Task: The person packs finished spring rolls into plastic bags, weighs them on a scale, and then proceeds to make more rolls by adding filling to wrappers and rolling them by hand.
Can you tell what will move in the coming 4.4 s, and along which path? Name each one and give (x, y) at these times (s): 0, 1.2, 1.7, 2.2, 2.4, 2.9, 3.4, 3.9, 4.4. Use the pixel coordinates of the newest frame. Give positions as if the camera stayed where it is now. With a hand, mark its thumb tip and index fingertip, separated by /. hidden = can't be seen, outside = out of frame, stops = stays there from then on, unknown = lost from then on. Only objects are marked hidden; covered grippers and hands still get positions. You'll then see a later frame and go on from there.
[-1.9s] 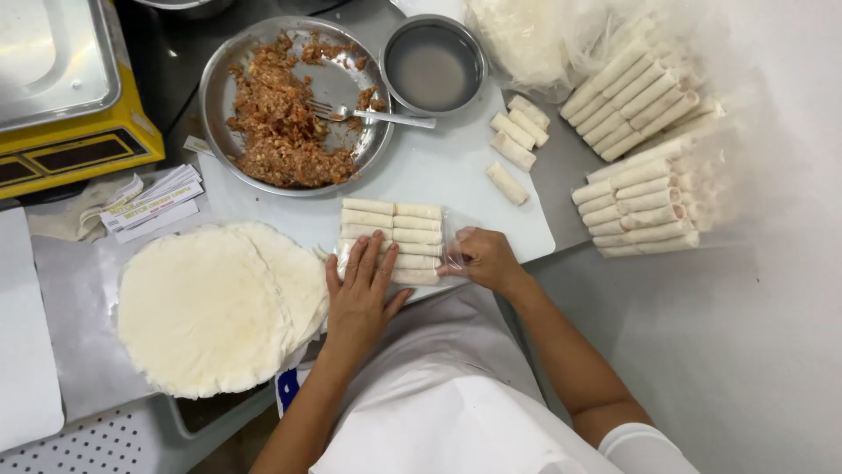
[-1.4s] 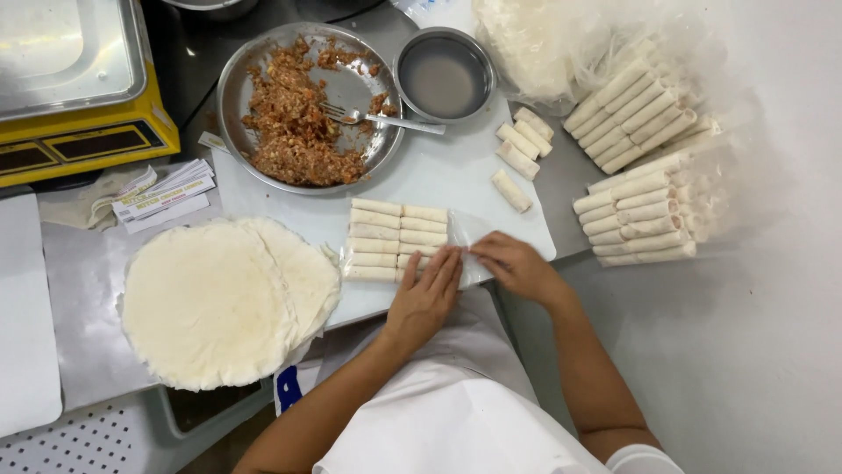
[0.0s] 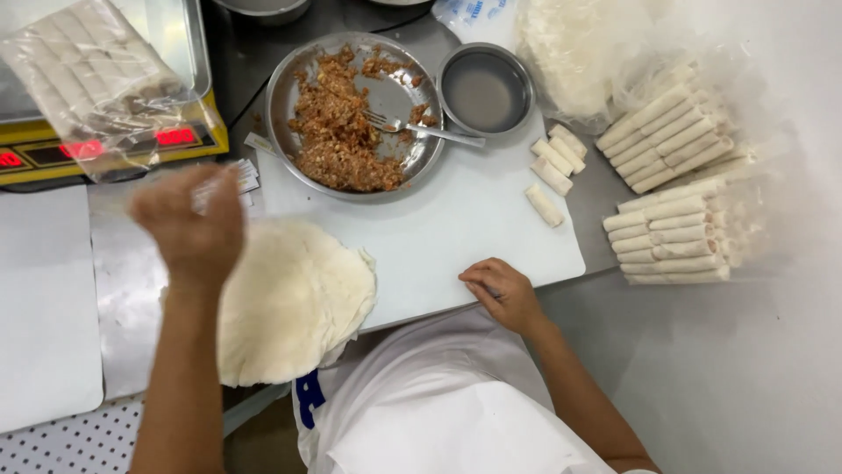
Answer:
clear plastic bag of spring rolls: (92, 72) (348, 153) (665, 147) (651, 150) (645, 140) stops
left hand: (230, 171)/(219, 172) (344, 122)/(318, 150) (696, 119)/(703, 134) (713, 105)/(716, 109) (697, 131)/(716, 93) (660, 275)/(662, 211) (632, 279)/(656, 236) (371, 314)/(354, 286) (347, 340)/(339, 314)
right hand: (470, 284)/(460, 277) (698, 279)/(721, 275) (653, 335)/(654, 320) (700, 310)/(739, 300) (675, 285)/(715, 278) (679, 269)/(744, 258) (641, 284)/(726, 288) (613, 219)/(637, 203) (673, 159)/(673, 158)

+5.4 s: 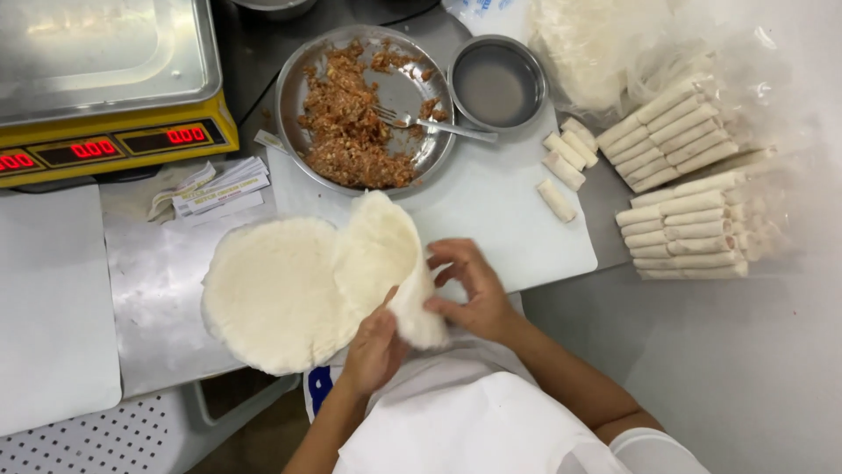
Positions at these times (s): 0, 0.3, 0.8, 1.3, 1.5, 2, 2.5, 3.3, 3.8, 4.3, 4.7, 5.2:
batch of round wrappers: (388, 270) (407, 265) (400, 264) (401, 261) (396, 262) (385, 257) (371, 280) (264, 288) stops
single thin spring roll wrapper: hidden hidden hidden hidden hidden (444, 278) (433, 292) (487, 236) (482, 238) (457, 242) (472, 238) (471, 247)
left hand: (390, 311)/(412, 282) (445, 273)/(446, 260) (460, 275)/(455, 272) (447, 275)/(451, 279) (447, 273)/(446, 260) (399, 277)/(402, 283) (402, 288)/(411, 282) (218, 279)/(213, 292) (435, 287)/(425, 261) (396, 269)/(404, 267) (425, 285)/(428, 277) (404, 281)/(406, 285)
right hand: (426, 302)/(433, 250) (473, 274)/(477, 262) (479, 270)/(483, 255) (470, 267)/(470, 260) (457, 275)/(458, 267) (462, 256)/(462, 254) (449, 282)/(448, 262) (539, 228)/(533, 231) (466, 282)/(461, 283) (495, 273)/(483, 264) (429, 289)/(433, 277) (432, 281)/(435, 289)

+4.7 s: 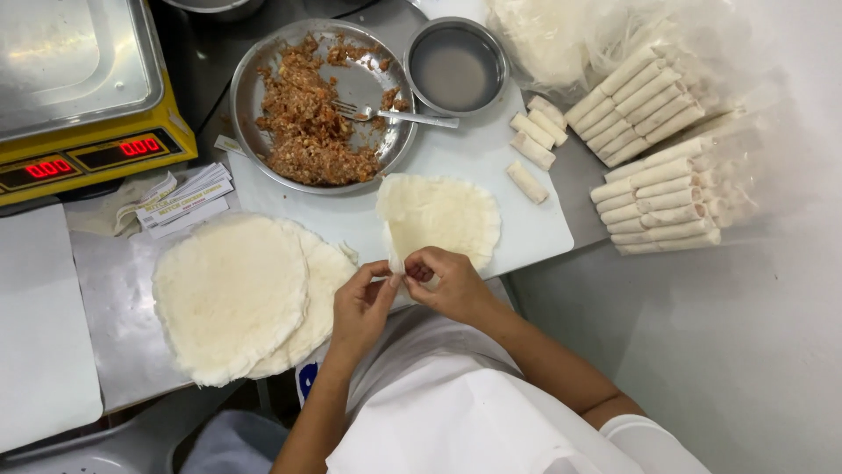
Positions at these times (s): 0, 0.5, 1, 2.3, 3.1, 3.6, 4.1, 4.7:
thin bunch of round wrappers: hidden hidden (383, 255) (196, 439) (242, 296) stops
single thin spring roll wrapper: (441, 226) (441, 235) (444, 232) (481, 161) (413, 248) (415, 248) (420, 252) (427, 244)
left hand: (397, 277)/(400, 269) (378, 275)/(380, 279) (373, 272)/(357, 255) (215, 425)/(213, 396) (374, 328)/(368, 299) (394, 311)/(380, 290) (377, 286)/(371, 275) (389, 298)/(387, 290)
right hand: (402, 281)/(405, 269) (404, 273)/(408, 280) (422, 267)/(426, 268) (453, 195)/(454, 180) (381, 319)/(377, 302) (393, 302)/(386, 279) (393, 317)/(389, 302) (403, 280)/(403, 288)

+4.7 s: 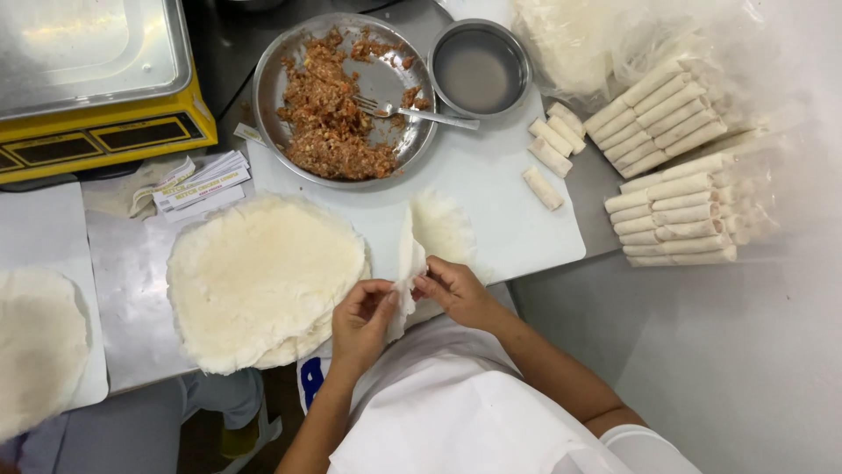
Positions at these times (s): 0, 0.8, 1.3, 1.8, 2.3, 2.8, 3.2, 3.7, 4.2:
thin wrinkled wrapper: (405, 270) (387, 272) (417, 304) (380, 260) (364, 292) (389, 284) (272, 263) (271, 258) (255, 264)
single thin spring roll wrapper: (437, 244) (432, 251) (433, 275) (427, 254) (435, 267) (432, 262) (450, 243) (482, 249) (541, 243)
left hand: (396, 294)/(394, 287) (346, 293)/(359, 271) (409, 265)/(418, 254) (394, 297)/(393, 268) (310, 285)/(321, 278) (359, 269)/(362, 263) (191, 277)/(202, 282) (180, 254)/(188, 262) (189, 248)/(138, 239)
right hand: (411, 278)/(411, 286) (461, 242)/(454, 242) (427, 268)/(419, 247) (449, 277)/(451, 218) (461, 233)/(453, 228) (441, 247)/(444, 219) (502, 210)/(496, 221) (549, 222)/(537, 233) (591, 224)/(590, 235)

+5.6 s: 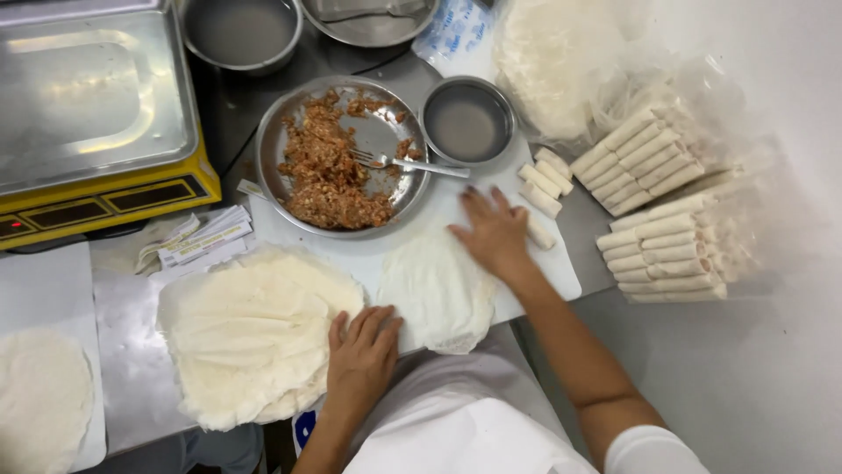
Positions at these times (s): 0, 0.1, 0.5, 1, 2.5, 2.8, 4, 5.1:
metal fork: (408, 165) (408, 165) (413, 156) (483, 292) (403, 193) (412, 192) stops
single thin spring roll wrapper: (437, 290) (437, 290) (437, 290) (437, 290) (436, 276) (442, 274) (443, 278) (458, 272)
left hand: (391, 336)/(398, 324) (422, 344)/(421, 324) (446, 347)/(456, 333) (447, 352)/(454, 345) (409, 280)/(407, 259) (447, 310)/(442, 301) (433, 311)/(437, 291) (429, 306)/(449, 278)
right hand: (449, 224)/(460, 193) (450, 203)/(456, 195) (453, 168)/(413, 154) (501, 289)/(485, 291) (413, 204)/(404, 193) (452, 303)/(436, 279) (471, 292)/(455, 276) (490, 290)/(483, 283)

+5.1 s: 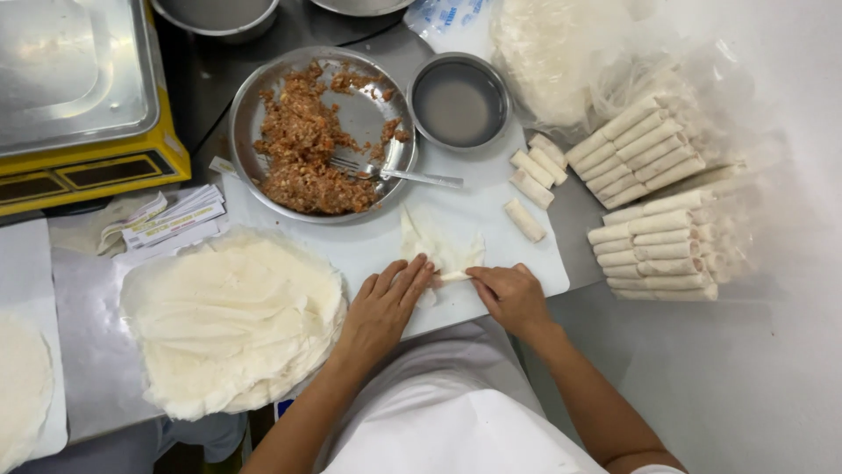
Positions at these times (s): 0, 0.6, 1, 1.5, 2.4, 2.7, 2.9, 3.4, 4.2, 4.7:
single thin spring roll wrapper: (441, 261) (422, 263) (424, 287) (424, 284) (422, 283) (421, 275) stops
left hand: (410, 295)/(432, 266) (413, 289)/(422, 268) (410, 329)/(425, 308) (413, 323)/(430, 302) (414, 303)/(414, 297) (416, 287)/(403, 265) (420, 308)/(421, 289) (415, 291)/(416, 279) (419, 280)/(419, 269) (417, 279)/(419, 268)
right hand: (474, 280)/(467, 273) (432, 286)/(423, 266) (419, 286)/(418, 223) (444, 297)/(446, 243) (433, 310)/(428, 300) (433, 290)/(435, 277) (427, 300)/(424, 292) (429, 285)/(423, 280) (423, 283)/(428, 266) (427, 282)/(423, 263)

